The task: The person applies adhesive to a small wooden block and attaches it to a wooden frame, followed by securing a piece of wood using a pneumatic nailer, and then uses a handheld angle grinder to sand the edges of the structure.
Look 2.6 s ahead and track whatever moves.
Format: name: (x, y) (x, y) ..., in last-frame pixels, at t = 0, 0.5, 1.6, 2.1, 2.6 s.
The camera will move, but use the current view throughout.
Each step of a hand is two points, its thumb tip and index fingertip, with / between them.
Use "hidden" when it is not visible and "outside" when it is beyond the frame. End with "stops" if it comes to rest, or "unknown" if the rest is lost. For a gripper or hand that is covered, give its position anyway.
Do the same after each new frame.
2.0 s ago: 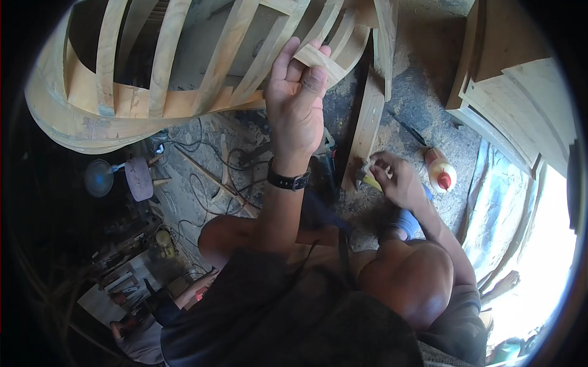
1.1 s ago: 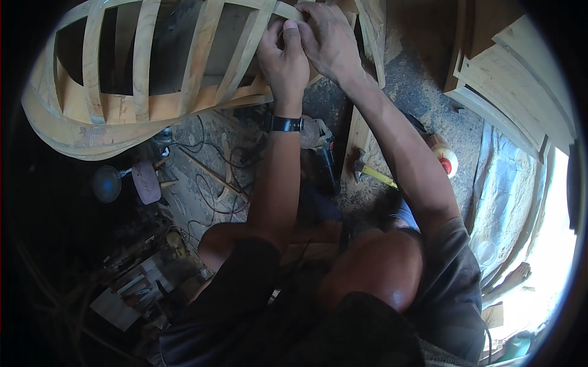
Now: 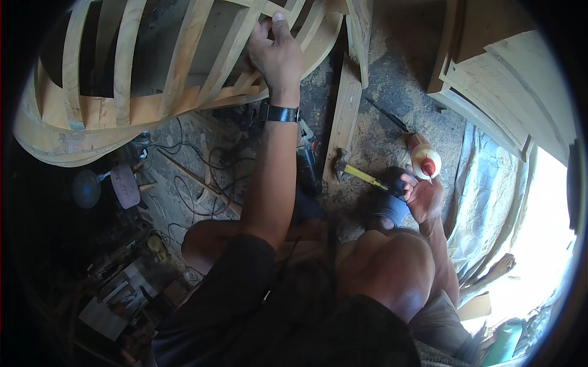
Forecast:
small wooden block: (277, 11) (296, 27) (310, 67) (320, 54) (333, 45)
red and white glue bottle: (424, 158) (430, 161) hidden (25, 239) (25, 209)
left hand: (280, 14)/(270, 12) (302, 32)/(292, 20) (309, 100)/(308, 29) (322, 76)/(313, 21) (332, 64)/(330, 18)
right hand: (435, 166)/(408, 163) (453, 144)/(438, 134) unknown

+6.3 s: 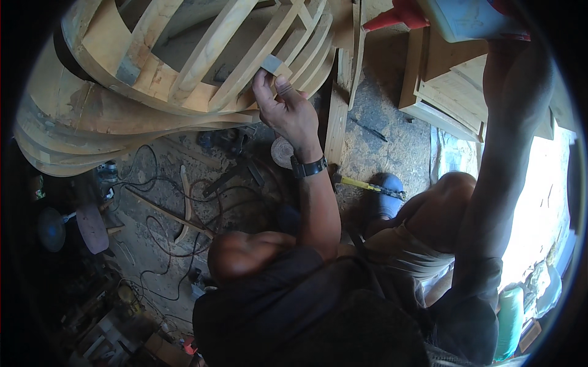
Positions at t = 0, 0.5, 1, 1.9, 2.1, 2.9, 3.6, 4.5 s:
small wooden block: (277, 68) (276, 68) (284, 65) (276, 67) (277, 68) (274, 67) (354, 66) (358, 67)
red and white glue bottle: hidden hidden (485, 13) (500, 14) (498, 15) (490, 30) (452, 34) (445, 33)
left hand: (278, 73)/(266, 65) (279, 72)/(267, 66) (286, 74)/(275, 64) (279, 72)/(266, 63) (279, 74)/(265, 65) (278, 73)/(265, 64) (358, 77)/(341, 57) (364, 79)/(343, 58)

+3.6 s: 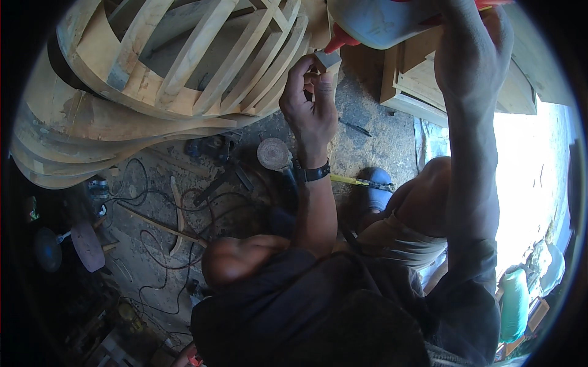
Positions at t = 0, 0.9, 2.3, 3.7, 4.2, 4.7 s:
small wooden block: (328, 61) (333, 62) (332, 63) (334, 60) (341, 64) (336, 68)
red and white glue bottle: (409, 15) (403, 15) (399, 16) stops
left hand: (332, 71)/(316, 55) (338, 73)/(318, 56) (337, 71)/(322, 54) (338, 71)/(322, 58) (348, 72)/(330, 58) (338, 74)/(328, 65)

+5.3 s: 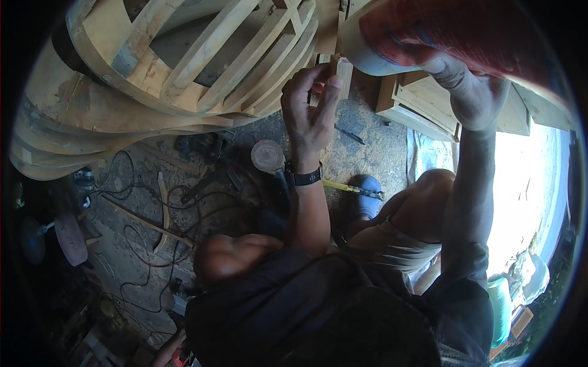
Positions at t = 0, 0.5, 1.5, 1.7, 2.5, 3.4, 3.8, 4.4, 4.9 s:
small wooden block: (342, 73) (337, 68) (328, 67) (325, 66) (311, 92) (343, 111) (340, 108) (335, 102) (324, 98)
red and white glue bottle: (441, 39) (439, 34) (455, 25) (468, 36) (399, 148) (402, 142) (405, 136) stops
left hand: (339, 77)/(334, 69) (343, 78)/(327, 62) (320, 72)/(320, 61) (327, 77)/(316, 61) (310, 99)/(298, 82) (337, 116)/(341, 106) (334, 106)/(338, 95) (326, 101)/(340, 99) (314, 102)/(321, 99)
right hand: (422, 62)/(430, 19) (449, 39)/outside (490, 8)/outside (502, 26)/(482, 9) (408, 147)/(400, 147) (352, 124)/(347, 98) (359, 121)/(359, 96) (339, 149)/(356, 96) (336, 150)/(341, 110)

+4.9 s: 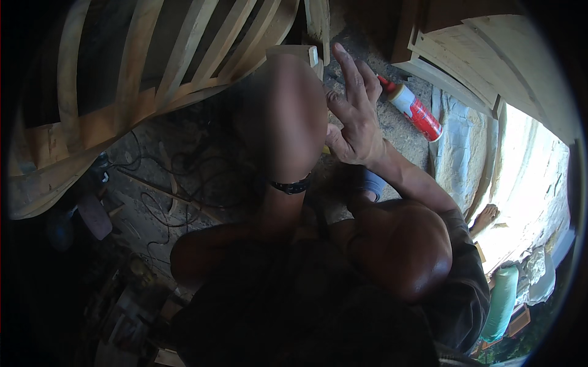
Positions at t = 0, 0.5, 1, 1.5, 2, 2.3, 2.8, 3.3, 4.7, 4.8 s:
small wooden block: (294, 55) (312, 58) (312, 62) (312, 58) (299, 59) (298, 61) (282, 60) (276, 65) outside outside
left hand: (275, 65)/(293, 56) (324, 72)/(296, 58) (323, 76)/(297, 59) (321, 78)/(297, 63) (288, 70)/(289, 52) (289, 70)/(290, 49) (273, 73)/(284, 53) (263, 75)/(278, 54) outside outside
right hand: (308, 131)/(316, 71) (315, 97)/(329, 41) (312, 104)/(320, 48) (311, 118)/(325, 61) (339, 93)/(333, 54) (337, 103)/(323, 56) (358, 90)/(318, 61) (353, 96)/(317, 65) outside outside

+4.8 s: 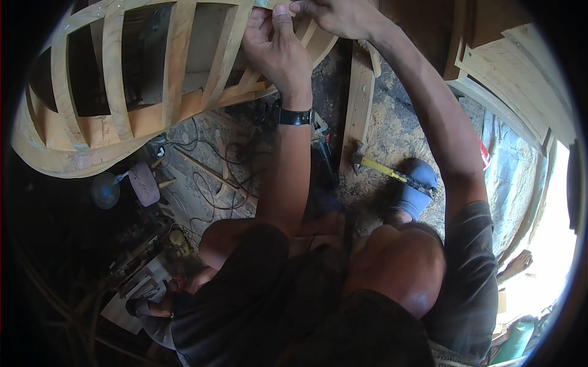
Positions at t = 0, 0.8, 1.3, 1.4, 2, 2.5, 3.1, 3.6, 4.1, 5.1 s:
small wooden block: (274, 6) hidden hidden hidden hidden hidden hidden (283, 20) (269, 25) hidden
left hand: (279, 7)/(273, 4) (277, 6)/(266, 1) (274, 5)/(261, 6) (273, 4)/(259, 7) (276, 4)/(258, 8) (273, 10)/(254, 4) (280, 11)/(266, 4) (276, 30)/(286, 19) (258, 34)/(261, 17) (285, 4)/outside
right hand: (299, 5)/outside outside outside (280, 0)/outside outside outside (295, 5)/outside (307, 33)/outside (323, 21)/outside outside

